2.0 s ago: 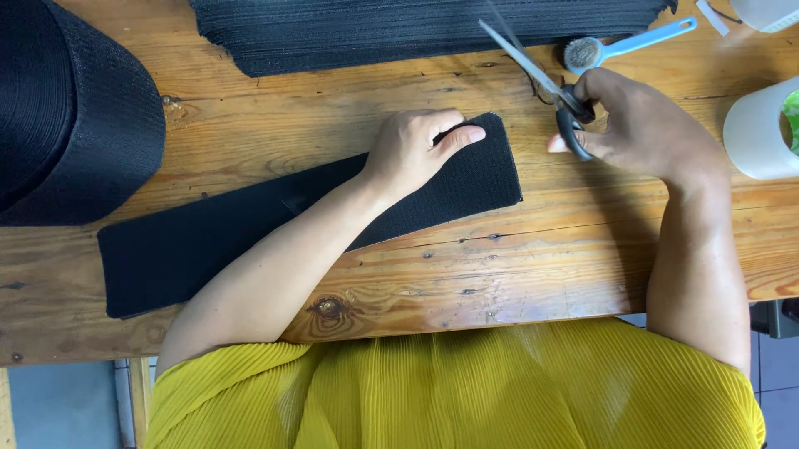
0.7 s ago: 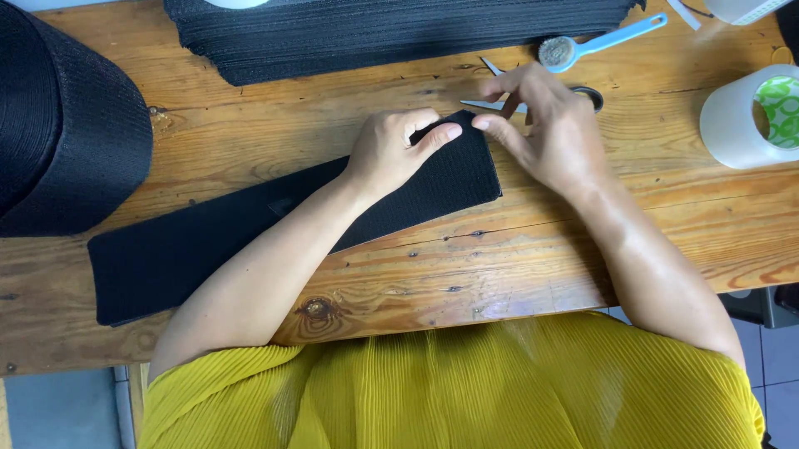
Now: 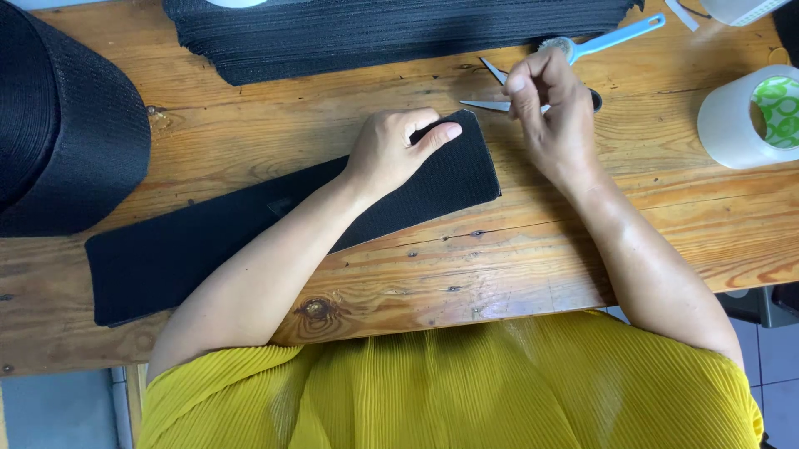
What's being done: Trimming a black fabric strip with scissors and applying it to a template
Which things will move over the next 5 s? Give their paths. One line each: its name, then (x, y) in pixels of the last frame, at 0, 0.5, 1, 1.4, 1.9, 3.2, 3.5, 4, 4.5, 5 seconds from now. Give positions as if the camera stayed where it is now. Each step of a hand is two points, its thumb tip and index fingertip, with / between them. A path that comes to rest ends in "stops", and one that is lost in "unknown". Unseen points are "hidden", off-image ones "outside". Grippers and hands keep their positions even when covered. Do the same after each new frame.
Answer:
black fabric strip with logo: (293, 217) (293, 215) (291, 217) (286, 216) (333, 244) (340, 250) stops
left hand: (458, 129)/(420, 148) (456, 125)/(420, 145) (438, 100)/(406, 126) (418, 82)/(397, 109) (408, 86)/(368, 118) (410, 122)/(410, 117) (406, 120)/(408, 109) (401, 124)/(407, 108) (399, 120)/(402, 106) (400, 117)/(406, 109)
right hand: (514, 73)/(515, 89) (516, 94)/(514, 101) (469, 172)/(488, 176) (462, 152)/(485, 167) (468, 140)/(496, 153) (464, 118)/(470, 142) (493, 98)/(475, 118) (487, 99)/(480, 117) (504, 102)/(498, 96) (463, 122)/(462, 133)

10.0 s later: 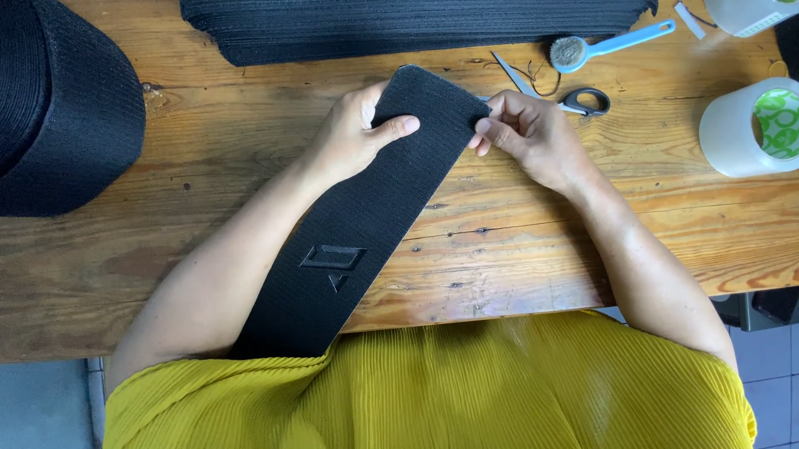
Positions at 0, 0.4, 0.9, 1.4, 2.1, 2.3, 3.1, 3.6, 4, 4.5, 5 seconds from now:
right hand: (478, 123)/(482, 133) (480, 116)/(483, 132) (482, 115)/(482, 128) (481, 113)/(484, 129) (483, 109)/(485, 129) (484, 109)/(484, 129) (516, 89)/(490, 95) (491, 99)/(491, 114) (496, 106)/(490, 96) (480, 114)/(486, 123) (473, 143)/(472, 145)

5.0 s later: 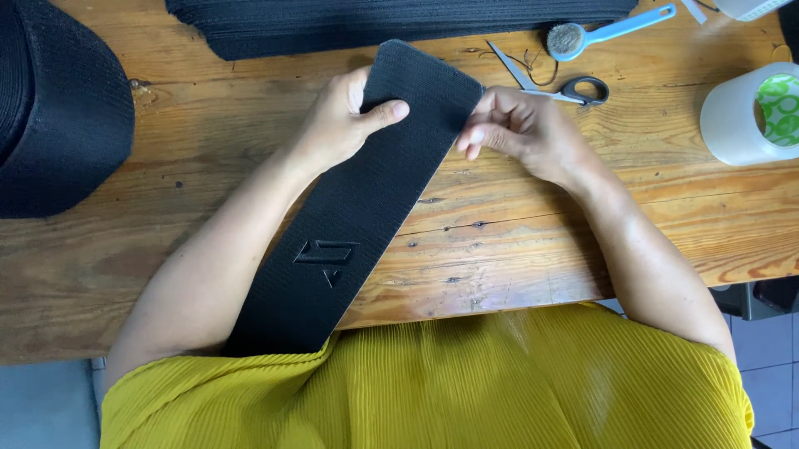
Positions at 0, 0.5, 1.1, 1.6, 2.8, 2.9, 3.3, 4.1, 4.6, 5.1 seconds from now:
black fabric strip with logo: (336, 236) (329, 208) (320, 212) (318, 214) (316, 217) (315, 218) (314, 220) (297, 226) stops
left hand: (411, 107)/(410, 88) (436, 89)/(444, 63) (422, 98)/(416, 85) (424, 101)/(419, 85) (427, 108)/(429, 73) (426, 108)/(431, 74) (427, 110)/(429, 69) (415, 130)/(446, 94) stops
right hand: (468, 136)/(467, 138) (458, 150)/(461, 151) (447, 158)/(451, 154) (459, 143)/(460, 161) (475, 111)/(481, 131) (475, 111)/(481, 132) (475, 110)/(483, 129) (463, 125)/(464, 116) (464, 121)/(461, 113) (469, 117)/(467, 121)

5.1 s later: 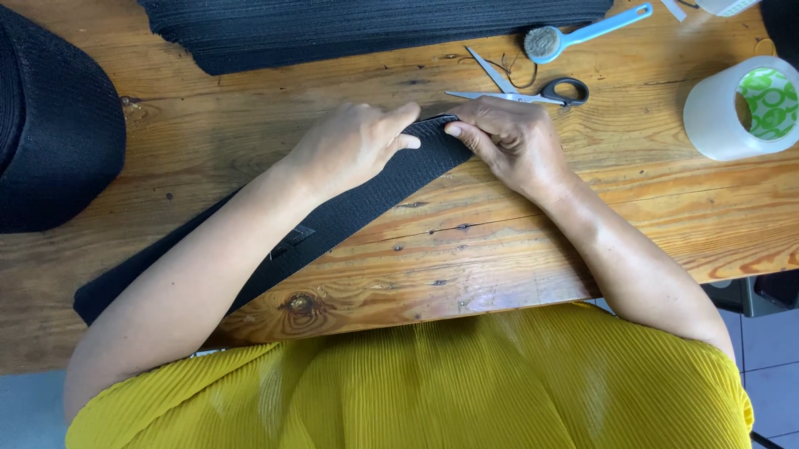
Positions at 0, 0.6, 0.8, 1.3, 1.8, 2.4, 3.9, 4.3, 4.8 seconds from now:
black fabric strip with logo: (286, 232) (288, 233) (288, 233) (280, 223) (282, 224) (284, 224) (283, 225) (290, 234) (306, 164)
left hand: (400, 137)/(426, 98) (406, 140)/(420, 110) (407, 141)/(421, 109) (411, 134)/(415, 107) (413, 132)/(416, 103) (415, 131)/(413, 111) (412, 131)/(419, 91) (429, 150)/(425, 105) (249, 193)/(223, 181)
right hand: (447, 121)/(446, 125) (446, 118)/(445, 125) (445, 119)/(444, 126) (468, 103)/(447, 101) (502, 73)/(490, 71) (500, 128)/(502, 146) (478, 143)/(475, 125) (461, 126)/(503, 131) (520, 96)/(522, 92)

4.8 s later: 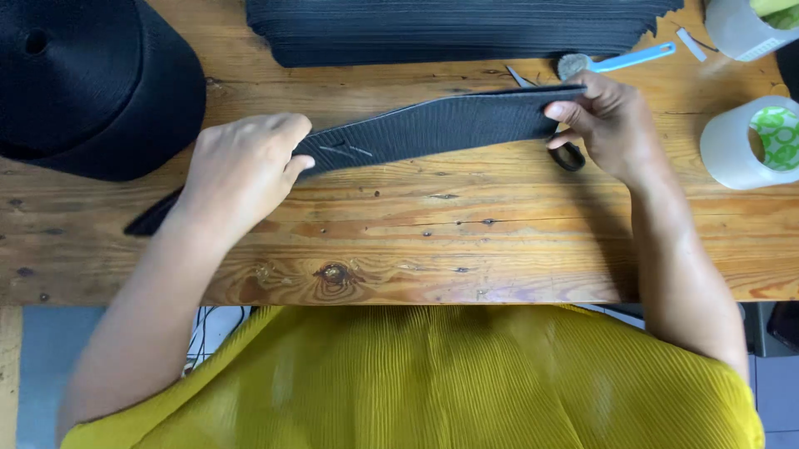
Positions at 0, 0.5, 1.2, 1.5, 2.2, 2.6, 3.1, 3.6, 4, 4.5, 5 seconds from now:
black fabric strip with logo: (356, 145) (434, 145) (432, 163) (431, 161) (454, 142) (461, 148) stops
left hand: (304, 163)/(287, 148) (299, 173)/(270, 166) (261, 158)/(253, 152) (257, 159)/(252, 150) (261, 135)/(245, 156) (270, 134)/(239, 160) (283, 136)/(273, 135) (284, 139)/(275, 134) (284, 137)/(273, 144) (284, 136)/(273, 143) (285, 137)/(276, 127)
right hand: (549, 107)/(551, 104) (619, 127)/(628, 129) (614, 162)/(609, 150) (619, 156)/(613, 145) (648, 130)/(644, 133) (661, 142)/(689, 161) (642, 148)/(636, 143) (639, 147)/(632, 138) stops

